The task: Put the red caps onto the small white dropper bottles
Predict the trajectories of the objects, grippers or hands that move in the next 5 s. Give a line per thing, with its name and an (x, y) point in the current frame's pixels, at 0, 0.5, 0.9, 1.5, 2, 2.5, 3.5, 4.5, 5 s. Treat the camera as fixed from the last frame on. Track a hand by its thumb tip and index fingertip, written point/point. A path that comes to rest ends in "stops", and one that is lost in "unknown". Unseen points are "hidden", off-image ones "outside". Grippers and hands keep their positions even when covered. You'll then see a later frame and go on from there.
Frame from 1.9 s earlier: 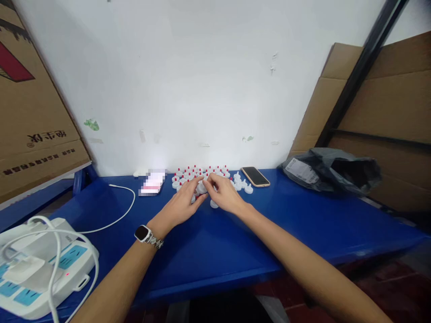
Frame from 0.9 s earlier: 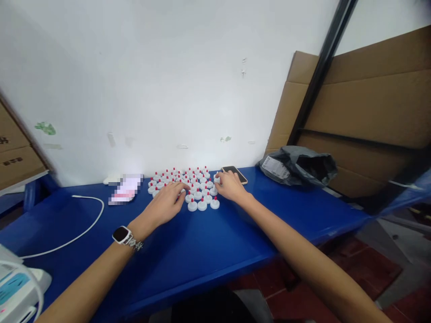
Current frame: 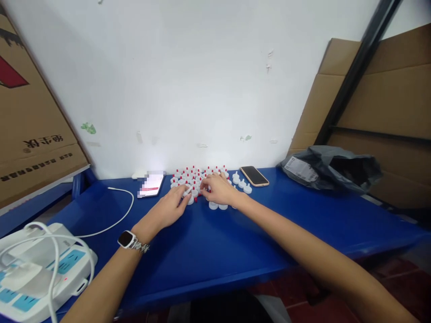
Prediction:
white dropper nozzle: (188, 191) (191, 194) (200, 193) (199, 195) (210, 209) (221, 202) hidden hidden hidden
white dropper nozzle: hidden hidden hidden hidden hidden (238, 180) (186, 195) (197, 194) (204, 197)
left hand: (192, 194)/(191, 194) (194, 198)/(194, 201) (202, 199)/(200, 201) (203, 199)/(202, 201) (215, 215)/(216, 212) (221, 208)/(221, 196) (190, 197)/(190, 197) (200, 199)/(203, 195) (207, 202)/(210, 197)
right hand: (203, 190)/(203, 191) (201, 188)/(201, 191) (199, 183)/(200, 185) (200, 185)/(206, 192) (214, 204)/(216, 205) (237, 185)/(235, 182) (195, 202)/(200, 198) (202, 188)/(207, 194) (206, 188)/(211, 199)

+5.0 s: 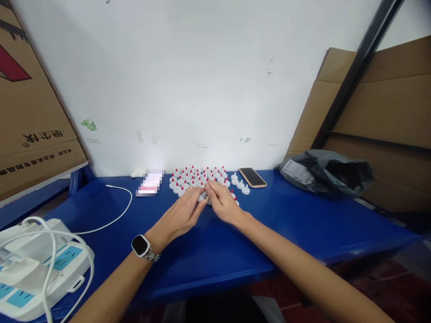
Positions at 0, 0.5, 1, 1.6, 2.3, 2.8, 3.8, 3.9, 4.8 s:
white dropper nozzle: (203, 196) (211, 210) (225, 202) hidden hidden hidden hidden hidden hidden
white dropper nozzle: hidden hidden (244, 187) (198, 190) (184, 194) (200, 197) (199, 185) (199, 184) (200, 203)
small red cap: hidden hidden hidden hidden (191, 187) (201, 191) hidden hidden (200, 198)
left hand: (206, 201)/(209, 196) (214, 213)/(215, 207) (224, 203)/(221, 192) (202, 196)/(203, 188) (189, 197)/(188, 198) (204, 200)/(204, 199) (201, 190)/(204, 181) (201, 191)/(205, 181) (203, 204)/(205, 195)
right hand: (205, 187)/(209, 198) (221, 186)/(227, 196) (246, 186)/(246, 183) (206, 184)/(203, 188) (194, 194)/(195, 195) (202, 186)/(202, 188) (201, 175)/(210, 186) (201, 176)/(208, 188) (225, 180)/(226, 182)

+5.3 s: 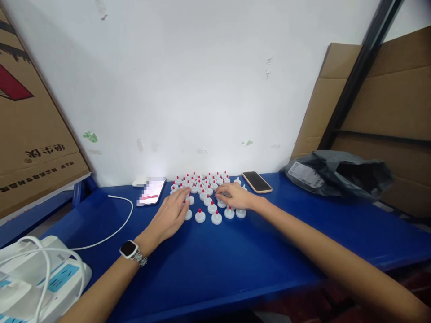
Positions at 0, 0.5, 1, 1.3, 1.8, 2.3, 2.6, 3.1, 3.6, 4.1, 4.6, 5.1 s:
left hand: (191, 200)/(193, 189) (192, 198)/(192, 193) (197, 195)/(195, 197) (205, 190)/(204, 189) (216, 206)/(215, 199) (220, 213)/(219, 202) (220, 211)/(219, 197) (198, 189)/(199, 189) (188, 184)/(192, 179) (185, 174)/(186, 173) (180, 181)/(185, 181) (205, 212)/(210, 205)
right hand: (216, 196)/(214, 198) (210, 201)/(212, 200) (237, 185)/(236, 187) (244, 189)/(241, 180) (247, 193)/(241, 185) (233, 188)/(225, 188) (232, 190)/(226, 184) (209, 182)/(205, 181) (197, 178)/(193, 179) (201, 172)/(198, 173) (220, 169)/(217, 171) (219, 193)/(219, 193)

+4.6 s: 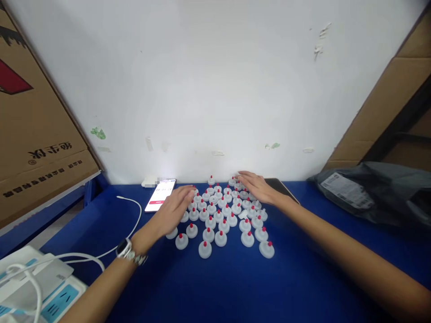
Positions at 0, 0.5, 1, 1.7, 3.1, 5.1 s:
white dropper nozzle: hidden hidden hidden hidden (222, 208) (244, 220)
left hand: (191, 194)/(198, 190) (221, 236)/(226, 225) (228, 222)/(230, 216) (232, 220)/(236, 224) (221, 212)/(220, 218) (243, 213)/(244, 216)
right hand: (239, 178)/(234, 178) (237, 208)/(237, 208) (247, 207)/(250, 209) (246, 227)/(247, 227) (227, 207)/(227, 206) (251, 213)/(249, 216)

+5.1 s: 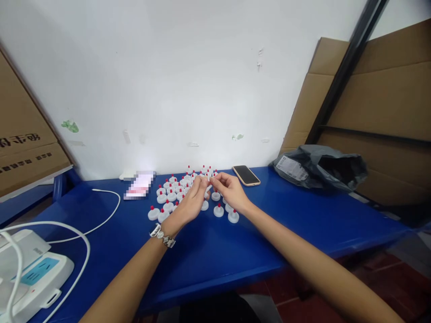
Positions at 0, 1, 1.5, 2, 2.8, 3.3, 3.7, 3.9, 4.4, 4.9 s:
white dropper nozzle: (208, 187) (204, 185) (199, 193) hidden hidden hidden hidden hidden hidden hidden
left hand: (206, 180)/(210, 187) (201, 175)/(204, 183) (196, 185)/(196, 191) (201, 199)/(198, 195) (193, 208)/(187, 204) (193, 193)/(185, 203) (188, 195)/(185, 194) (187, 191)/(185, 194) (190, 194)/(187, 192) (200, 203)/(196, 188)
right hand: (211, 178)/(213, 185) (207, 180)/(211, 193) (209, 184)/(214, 185) (209, 194)/(209, 195) (204, 200)/(210, 200) (210, 209)/(212, 207) (204, 195)/(209, 192) (200, 190)/(199, 189) (199, 189)/(201, 186) (202, 198)/(202, 184)

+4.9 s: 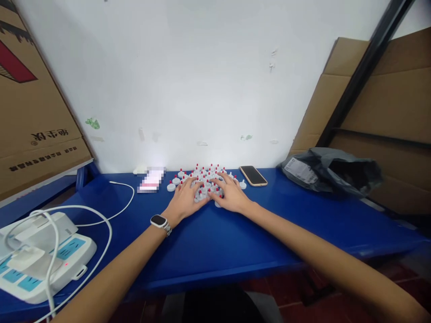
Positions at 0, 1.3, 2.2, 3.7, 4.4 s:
left hand: (209, 199)/(205, 185) (191, 172)/(196, 175) (232, 214)/(231, 190) (197, 174)/(193, 176) (178, 166)/(187, 166)
right hand: (211, 194)/(211, 182) (216, 173)/(213, 166) (235, 182)/(229, 175) (204, 176)/(208, 175) (208, 171)/(209, 171)

